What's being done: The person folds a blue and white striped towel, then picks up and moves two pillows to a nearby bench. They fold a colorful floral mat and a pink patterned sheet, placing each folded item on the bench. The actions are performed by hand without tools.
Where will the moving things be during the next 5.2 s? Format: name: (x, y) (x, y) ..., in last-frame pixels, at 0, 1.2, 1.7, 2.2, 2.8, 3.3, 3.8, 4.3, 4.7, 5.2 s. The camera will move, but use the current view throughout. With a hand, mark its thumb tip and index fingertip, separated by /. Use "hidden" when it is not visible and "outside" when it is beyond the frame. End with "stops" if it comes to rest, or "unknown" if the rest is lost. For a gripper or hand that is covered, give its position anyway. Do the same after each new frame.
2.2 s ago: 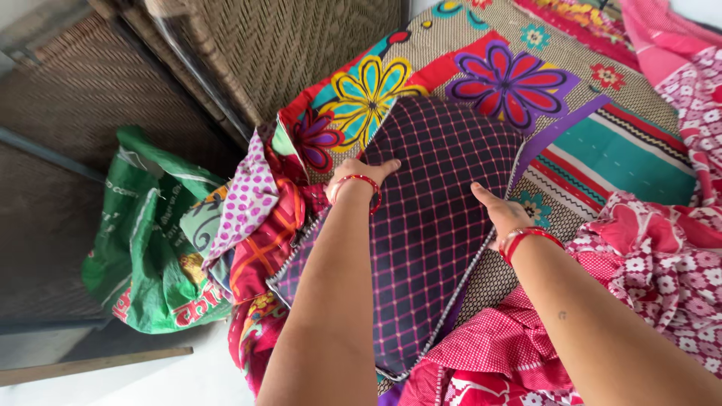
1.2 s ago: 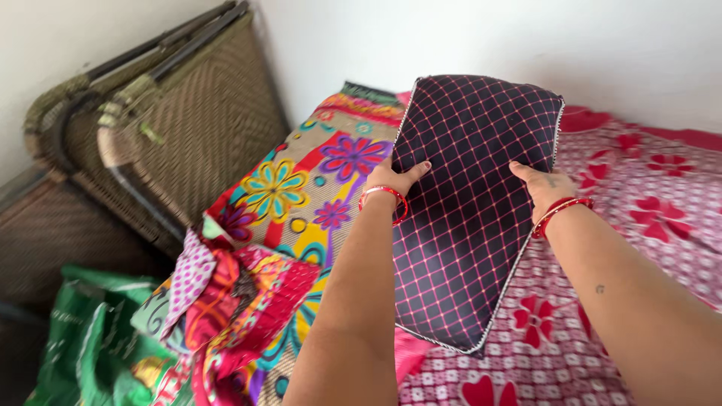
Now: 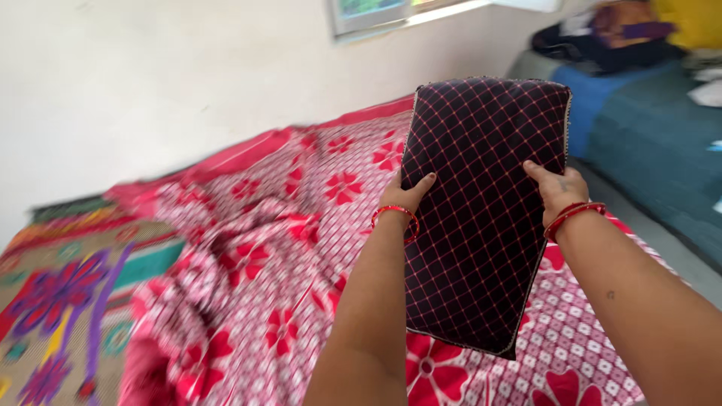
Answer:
dark checkered pillow: (479, 209) outside outside outside outside outside outside outside outside outside
left hand: (434, 180)/(409, 171) outside outside outside outside outside outside outside outside outside
right hand: (526, 164)/(567, 171) outside outside outside outside outside outside outside outside outside

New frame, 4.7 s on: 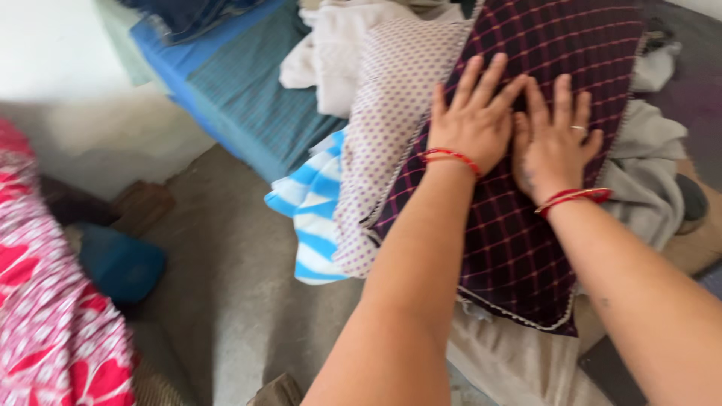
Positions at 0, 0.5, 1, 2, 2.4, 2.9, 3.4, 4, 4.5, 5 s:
dark checkered pillow: (513, 158) (517, 170) (410, 224) hidden hidden hidden hidden hidden hidden hidden
left hand: (503, 112)/(519, 74) (457, 157)/(465, 125) (167, 261)/(118, 214) outside outside outside unknown
right hand: (517, 115)/(530, 83) (479, 96)/(490, 66) (172, 181)/(177, 140) outside outside outside unknown

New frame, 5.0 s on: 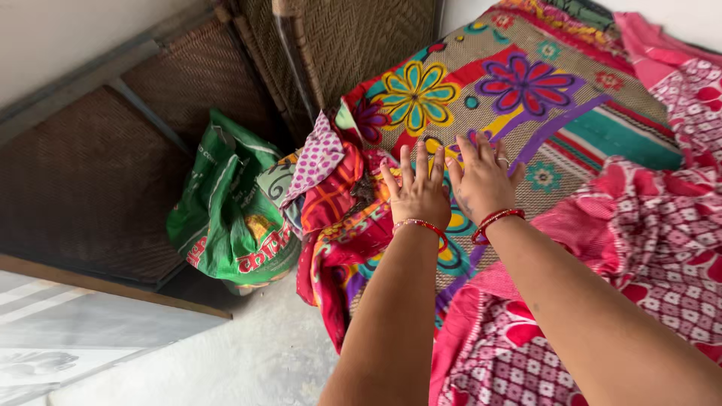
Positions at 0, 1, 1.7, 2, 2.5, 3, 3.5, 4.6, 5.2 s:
colorful floral quilted mat: (508, 147) (508, 147) (440, 149) (429, 151) (384, 139) (385, 143) (431, 148) (393, 166) (399, 163)
left hand: (441, 186)/(438, 145) (383, 169)/(381, 139) (340, 162)/(337, 140) (335, 162)/(334, 149) (263, 151)/(261, 148) (252, 168)/(240, 155) (337, 162)/(338, 147) (269, 172)/(267, 164) (266, 181)/(266, 174)
right hand: (451, 163)/(461, 137) (388, 144)/(396, 129) (348, 149)/(339, 138) (345, 153)/(339, 146) (285, 139)/(279, 128) (287, 181)/(283, 166) (345, 149)/(354, 139) (294, 155)/(298, 151) (309, 182)/(302, 170)

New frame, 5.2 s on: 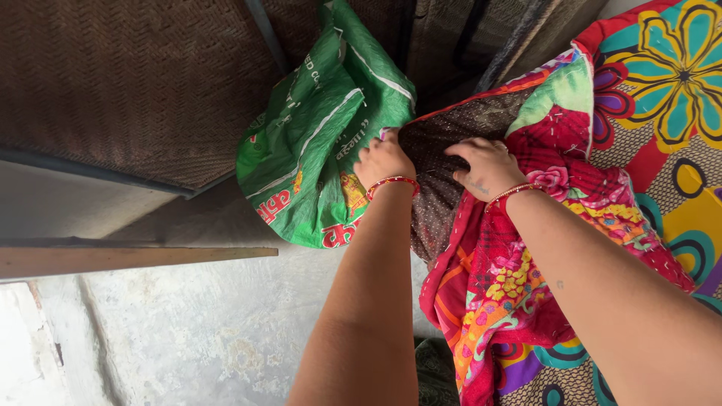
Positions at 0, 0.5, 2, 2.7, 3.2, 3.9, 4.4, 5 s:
colorful floral quilted mat: (643, 214) (678, 211) (665, 208) (579, 206) (562, 194) (552, 189) (582, 195) (622, 214)
left hand: (391, 151)/(390, 136) (491, 156)/(496, 140) (496, 129)/(484, 122) (405, 123)/(380, 116) (422, 150)/(426, 119) (408, 124)/(403, 121) (412, 118)/(394, 106) (537, 163)/(541, 133)
right hand: (457, 176)/(450, 151) (547, 143)/(548, 138) (505, 169)/(520, 163) (408, 118)/(395, 123) (428, 148)/(434, 120) (429, 119)/(427, 107) (476, 136)/(482, 108) (562, 152)/(581, 131)

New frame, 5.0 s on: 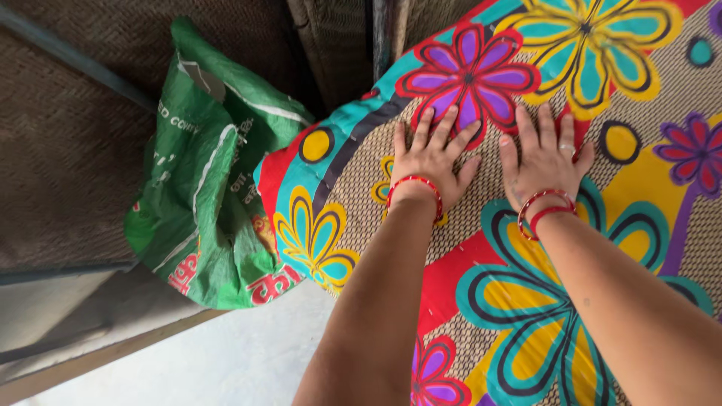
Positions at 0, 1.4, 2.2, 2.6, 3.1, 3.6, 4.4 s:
colorful floral quilted mat: (587, 203) (544, 275) (519, 269) (519, 273) (514, 294) (510, 301) (499, 279)
left hand: (475, 159)/(474, 121) (478, 177)/(475, 135) (482, 203)/(487, 166) (478, 200)/(484, 161) (438, 194)/(423, 156) (302, 223)/(282, 202) (362, 243)/(334, 212)
right hand: (504, 139)/(523, 107) (499, 171)/(523, 131) (501, 179)/(523, 141) (497, 177)/(519, 139) (473, 185)/(487, 145) (320, 278)/(300, 248) (393, 253)/(381, 215)

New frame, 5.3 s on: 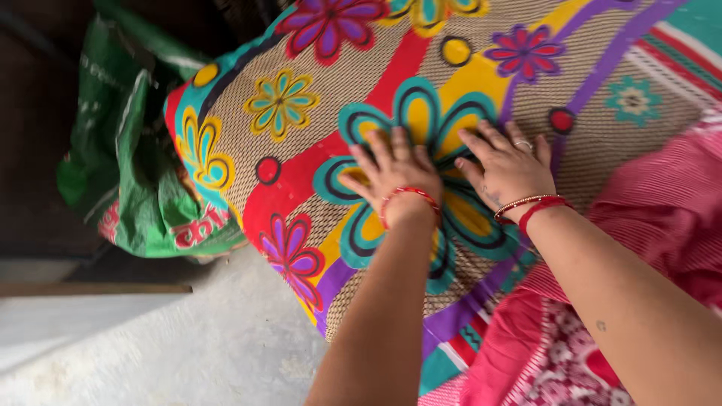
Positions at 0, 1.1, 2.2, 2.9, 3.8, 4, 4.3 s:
colorful floral quilted mat: (463, 124) (691, 69) stops
pink patterned sheet: (637, 265) outside outside outside outside outside outside
left hand: (418, 148)/(396, 128) outside/(711, 162) outside outside unknown
right hand: (461, 161)/(467, 129) outside outside unknown

